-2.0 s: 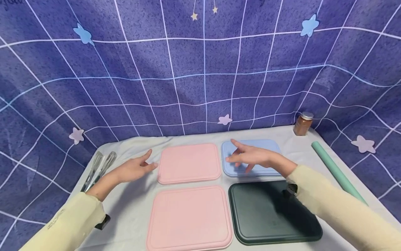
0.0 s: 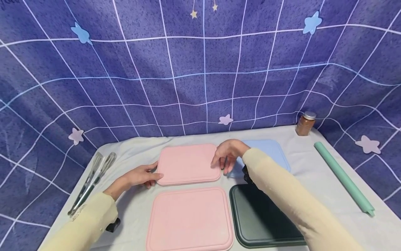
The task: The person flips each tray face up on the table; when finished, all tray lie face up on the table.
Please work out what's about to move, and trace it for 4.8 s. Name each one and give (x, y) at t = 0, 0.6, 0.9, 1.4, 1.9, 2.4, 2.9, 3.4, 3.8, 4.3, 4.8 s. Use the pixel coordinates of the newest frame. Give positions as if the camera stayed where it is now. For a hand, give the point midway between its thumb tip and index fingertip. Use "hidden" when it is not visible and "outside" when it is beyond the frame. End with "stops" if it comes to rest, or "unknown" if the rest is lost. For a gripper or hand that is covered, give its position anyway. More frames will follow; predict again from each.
pink tray: (189, 165) (186, 161) (185, 161) (183, 156) (183, 152) (183, 152) (188, 150) (192, 151) (193, 151) (200, 149) (209, 142)
left hand: (156, 168) (153, 161) (152, 160) (152, 152) (153, 146) (154, 144) (161, 140) (169, 137) (170, 137) (177, 141) (166, 148)
right hand: (210, 167) (209, 163) (208, 163) (208, 159) (206, 159) (198, 142) (165, 122) (168, 126) (170, 125) (183, 121) (212, 107)

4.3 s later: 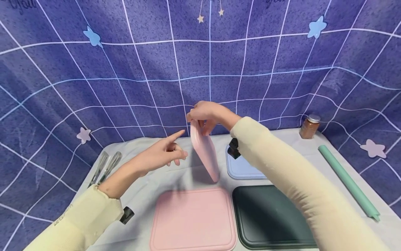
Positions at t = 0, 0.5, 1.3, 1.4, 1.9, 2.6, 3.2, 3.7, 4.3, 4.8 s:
pink tray: (204, 150) (213, 143) (204, 148) (203, 150) (201, 152) (194, 158) (192, 163) (192, 166) stops
left hand: (182, 141) (171, 148) (168, 156) (167, 157) (163, 156) (156, 157) (156, 159) (157, 165) (158, 170) (158, 169)
right hand: (188, 122) (217, 109) (226, 124) (225, 126) (225, 132) (221, 148) (220, 156) (218, 160) (216, 159) (216, 164)

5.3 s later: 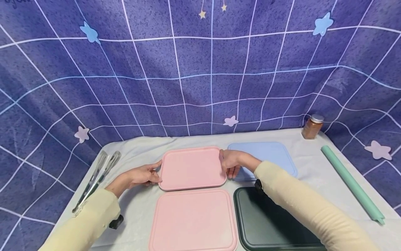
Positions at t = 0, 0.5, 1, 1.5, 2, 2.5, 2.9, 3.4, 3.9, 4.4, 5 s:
left hand: (158, 170) (158, 170) (159, 170) (163, 149) (210, 152) (224, 162) (227, 163) (227, 163) (226, 163) stops
right hand: (218, 165) (219, 169) (219, 167) (250, 158) (285, 158) (286, 159) (284, 161) (285, 160) (286, 161) (287, 162) (283, 162)

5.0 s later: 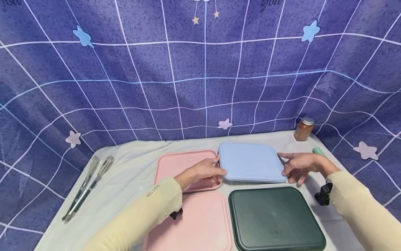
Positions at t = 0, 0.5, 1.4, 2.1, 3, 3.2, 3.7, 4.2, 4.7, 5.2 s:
light blue tray: (252, 162) (250, 160) (252, 157) (254, 155) (257, 156) (258, 156) (259, 156) (265, 152) (269, 142) (267, 146)
left hand: (219, 164) (219, 158) (224, 151) (229, 147) (231, 146) (232, 147) (235, 146) (242, 152) (228, 157) (222, 152)
right hand: (276, 163) (275, 164) (273, 164) (273, 160) (226, 129) (230, 136) (230, 130) (240, 120) (279, 108) (288, 120)

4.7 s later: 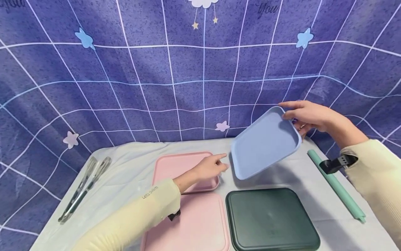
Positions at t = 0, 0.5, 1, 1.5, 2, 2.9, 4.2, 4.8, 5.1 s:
light blue tray: (266, 144) (263, 147) (260, 154) (257, 162) (254, 165) (252, 168) stops
left hand: (225, 158) (219, 153) (217, 154) (217, 158) (217, 162) (215, 165) (215, 165) (215, 165) (206, 163)
right hand: (275, 111) (283, 122) (283, 135) (283, 153) (278, 159) (275, 163) stops

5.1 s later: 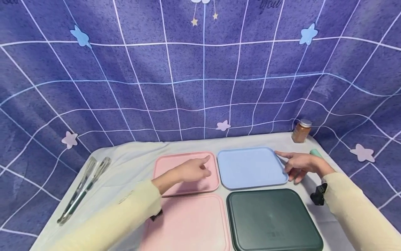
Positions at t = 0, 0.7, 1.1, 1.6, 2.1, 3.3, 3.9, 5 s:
pink tray: (186, 225) (186, 225) (186, 225) (186, 225) (185, 227) (181, 226) (176, 223) (170, 213)
left hand: (207, 164) (147, 191) (139, 218) (141, 225) (140, 225) (135, 222) (129, 211) (134, 195)
right hand: (276, 162) (268, 162) (232, 202) (216, 220) (216, 217) (212, 228) (208, 227) (202, 220)

